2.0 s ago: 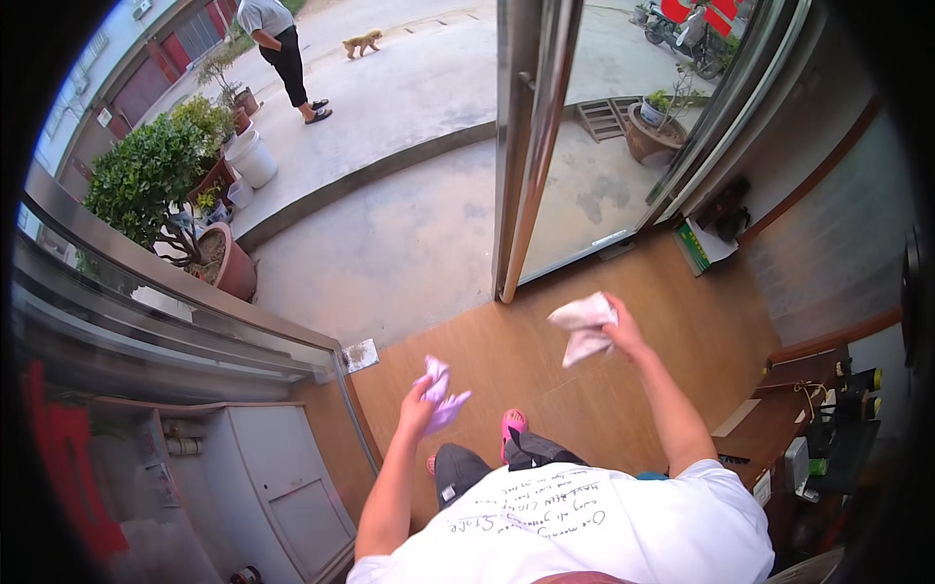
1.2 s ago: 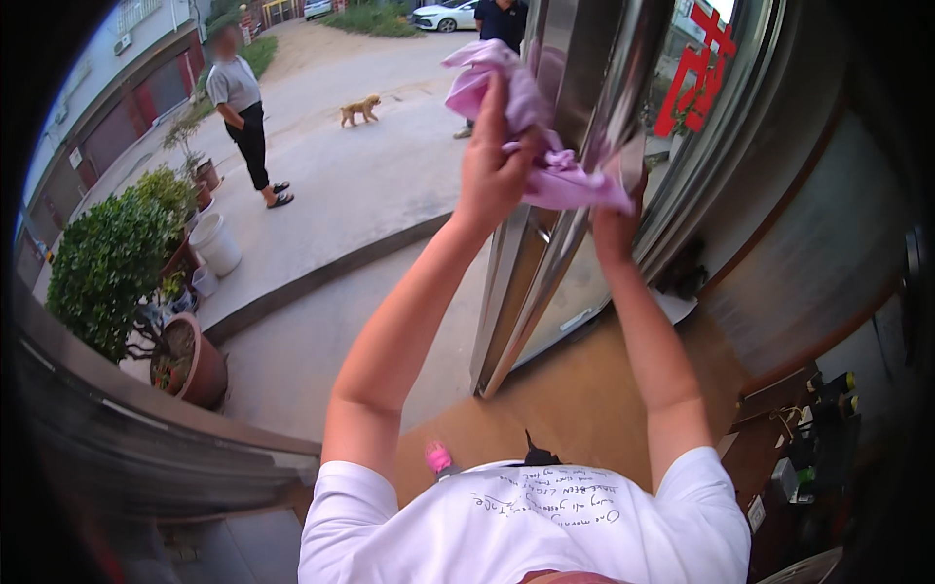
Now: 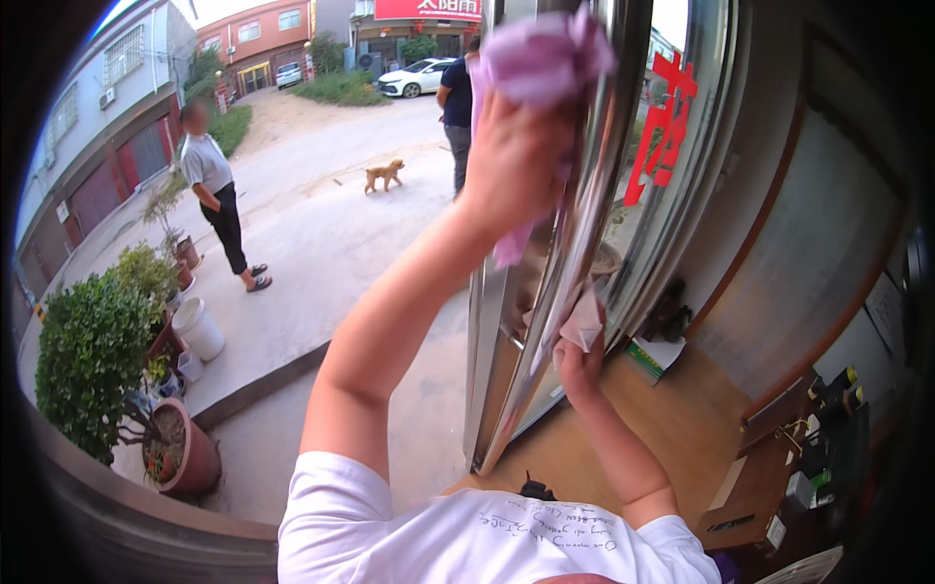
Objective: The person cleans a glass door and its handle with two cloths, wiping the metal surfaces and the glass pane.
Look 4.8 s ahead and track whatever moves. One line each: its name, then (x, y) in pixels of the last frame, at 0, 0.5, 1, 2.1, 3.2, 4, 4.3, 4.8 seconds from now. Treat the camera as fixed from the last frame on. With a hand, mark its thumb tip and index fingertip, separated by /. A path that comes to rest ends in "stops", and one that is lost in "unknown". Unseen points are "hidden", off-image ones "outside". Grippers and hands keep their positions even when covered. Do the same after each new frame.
purple cloth: (541, 73) (539, 197) (577, 53) (552, 80) (484, 343) (515, 187) (518, 185) (470, 232)
pale pink cloth: (581, 321) (595, 312) (592, 334) (600, 357) (596, 380) (603, 380) (599, 379) (600, 369)
left hand: (556, 159)/(568, 141) (538, 252)/(560, 236) outside outside (497, 355)/(485, 323) (530, 200)/(495, 153) (536, 196)/(498, 150) (485, 253)/(472, 216)
right hand: (570, 326)/(582, 292) (578, 313)/(593, 288) (574, 334)/(582, 314) (576, 358)/(579, 344) (591, 364)/(602, 336) (589, 371)/(607, 349) (583, 373)/(596, 350) (586, 371)/(592, 350)

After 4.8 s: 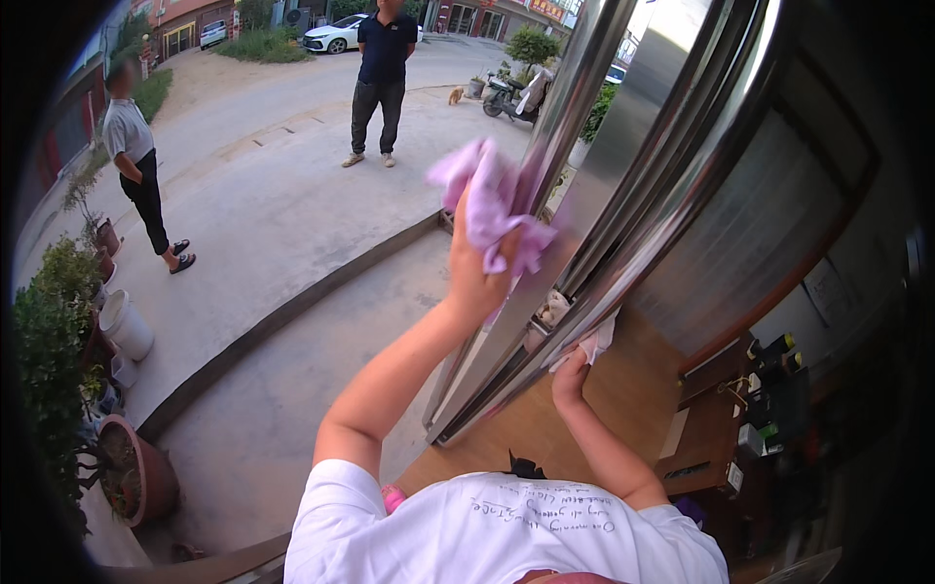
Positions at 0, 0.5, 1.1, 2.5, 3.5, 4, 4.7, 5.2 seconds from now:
purple cloth: (492, 204) (559, 175) (668, 67) (621, 132) (431, 314) (545, 192) (480, 328) (457, 397)
pale pink cloth: (593, 340) (582, 343) (576, 336) (587, 349) (592, 357) (631, 347) (650, 375) (631, 380)
left hand: (514, 230)/(493, 185) (585, 247)/(577, 164) (660, 131)/(693, 107) (655, 174)/(620, 75) (446, 303)/(451, 303) (571, 218)/(540, 154) (498, 349)/(487, 315) (475, 415)/(468, 390)
right hand: (581, 343)/(582, 321) (574, 344)/(563, 334) (568, 337)/(555, 332) (577, 348)/(566, 336) (591, 351)/(582, 335) (614, 338)/(644, 324) (634, 364)/(646, 346) (614, 375)/(630, 356)

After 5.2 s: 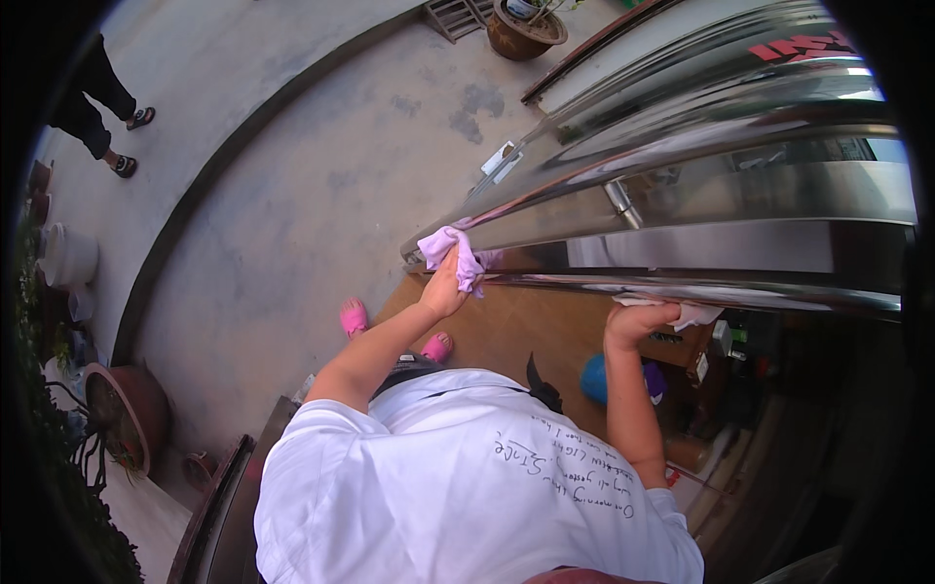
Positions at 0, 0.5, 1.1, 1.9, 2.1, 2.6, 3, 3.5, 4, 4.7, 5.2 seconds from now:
purple cloth: (451, 254) (599, 229) (480, 250) (452, 254) (434, 256) (408, 263) (408, 261) (415, 259) (460, 249) (603, 223) (692, 162)
pale pink cloth: (687, 312) (696, 308) (698, 309) (530, 297) (508, 295) (469, 293) (429, 279) (458, 283) (509, 288) (762, 309) (768, 238)
left hand: (474, 279)/(466, 245) (614, 271)/(599, 203) (501, 269)/(488, 238) (473, 275)/(459, 244) (452, 276)/(439, 251) (419, 275)/(415, 257) (418, 272)/(419, 252) (433, 271)/(426, 252) (481, 274)/(472, 239) (602, 237)/(614, 184) (700, 214)/(721, 130)
right hand: (675, 304)/(687, 274) (684, 297)/(678, 260) (710, 305)/(722, 270) (566, 257)/(560, 249) (545, 262)/(543, 257) (476, 263)/(474, 264) (435, 253)/(424, 255) (459, 268)/(447, 270) (506, 269)/(498, 266) (804, 328)/(792, 273) (673, 232)/(742, 202)

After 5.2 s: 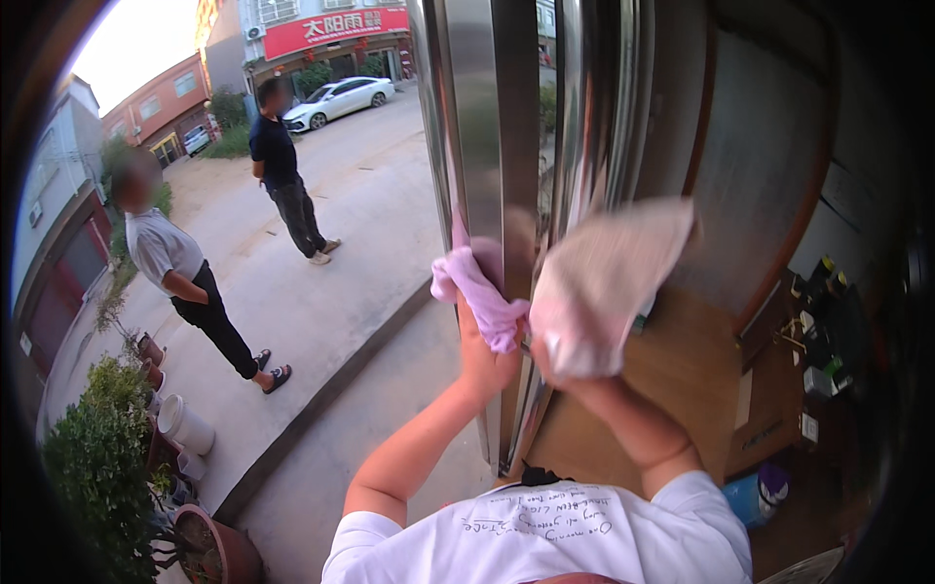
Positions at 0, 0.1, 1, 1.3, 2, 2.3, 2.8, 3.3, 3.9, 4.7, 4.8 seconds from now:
purple cloth: (479, 296) (475, 303) (492, 312) (492, 304) outside (545, 28) (480, 183) (462, 96) (471, 194) (475, 81) (488, 102)
pale pink cloth: (602, 285) (568, 343) (595, 77) (585, 192) (577, 231) (575, 237) (580, 266) (571, 276) (569, 280) (572, 287) (573, 287)
left hand: (516, 315)/(484, 270) (518, 323)/(478, 276) (524, 338)/(495, 286) (526, 342)/(493, 284) outside (556, 112)/(556, 78) (535, 227)/(498, 152) outside (504, 205)/(449, 161) outside (480, 6)/outside
right hand: (525, 336)/(540, 288) (523, 373)/(541, 321) outside (573, 126)/(637, 72) (568, 176)/(620, 128) (567, 171)/(635, 116) (570, 222)/(622, 176) (567, 224)/(617, 183) (569, 224)/(618, 191) (571, 250)/(615, 201) (573, 248)/(624, 202)

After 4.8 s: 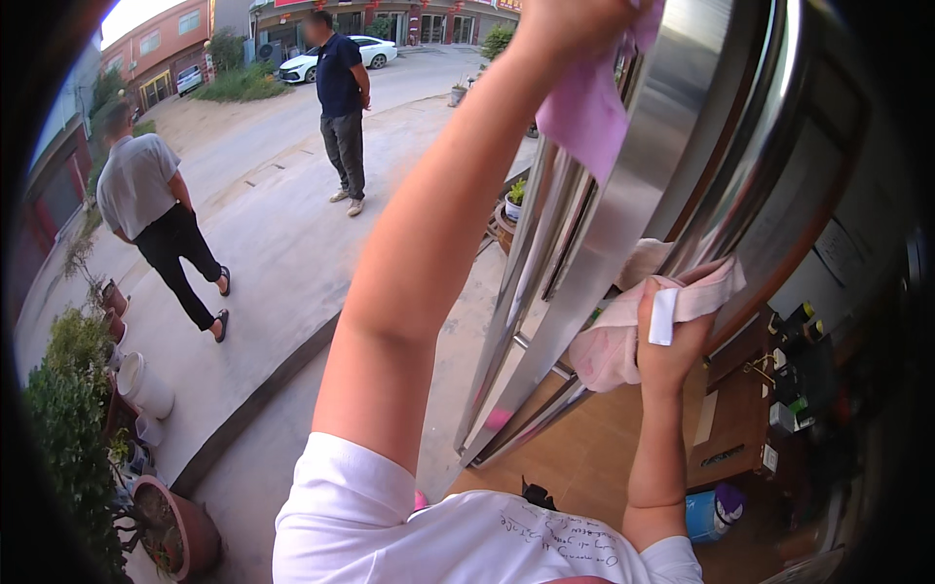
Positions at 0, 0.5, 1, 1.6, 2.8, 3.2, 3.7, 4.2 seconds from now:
purple cloth: (592, 102) (512, 277) (531, 184) (481, 351) (475, 340) (529, 292) (736, 104) (551, 271)
left hand: outside (543, 294)/(508, 240) (562, 197)/(548, 166) (508, 352)/(494, 324) (496, 352)/(488, 331) (582, 321)/(538, 247) (687, 92)/outside (595, 317)/(549, 239)
right hand: (648, 284)/(706, 252) (643, 285)/(696, 257) (631, 288)/(699, 252) (628, 295)/(696, 254) (622, 301)/(670, 273) (630, 306)/(663, 276) (625, 306)/(695, 270) (627, 303)/(669, 279)

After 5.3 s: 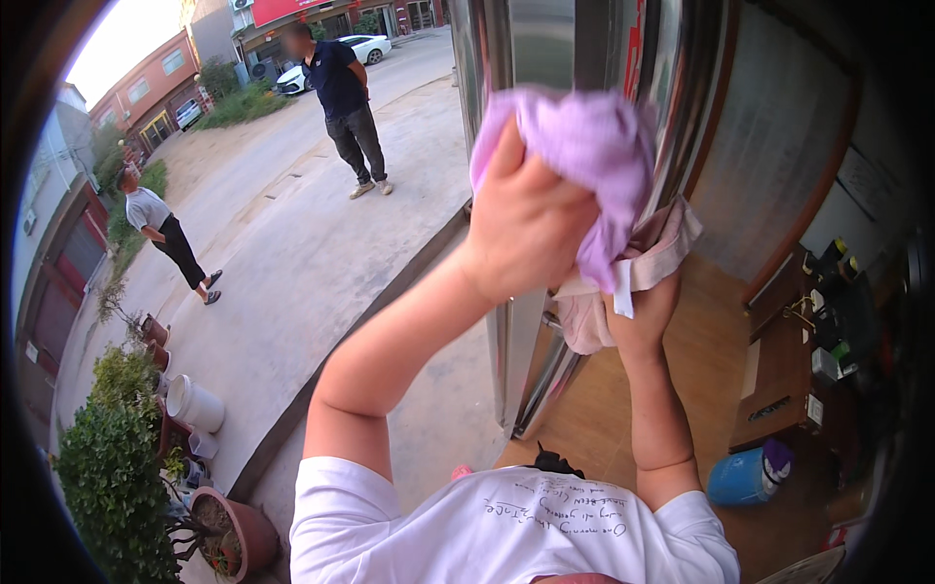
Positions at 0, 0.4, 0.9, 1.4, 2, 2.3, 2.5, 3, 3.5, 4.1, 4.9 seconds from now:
purple cloth: (581, 161) (572, 260) (520, 92) (535, 152) (513, 294) (489, 346) (503, 339) (509, 338) (509, 361) (522, 393) (519, 335)
pale pink cloth: (636, 277) (620, 313) (612, 299) (612, 308) (611, 310) (606, 323) (613, 325) (607, 325) (614, 328) (617, 340) (608, 334)
left hand: (601, 235)/(613, 184) (575, 291)/(575, 244) (585, 114)/(587, 103) (598, 188)/(583, 158) (559, 331)/(534, 286) (504, 352)/(504, 343) (513, 329)/(523, 335) (528, 342)/(532, 341) (519, 356)/(528, 352) (528, 385)/(536, 389) (527, 328)/(543, 328)
right hand: (601, 251)/(649, 203) (600, 276)/(628, 242) (607, 274)/(649, 235) (617, 276)/(648, 250) (607, 285)/(664, 247) (608, 294)/(661, 262) (607, 302)/(650, 270) (615, 297)/(654, 262) (625, 301)/(636, 289) (629, 315)/(680, 284) (621, 309)/(658, 279)

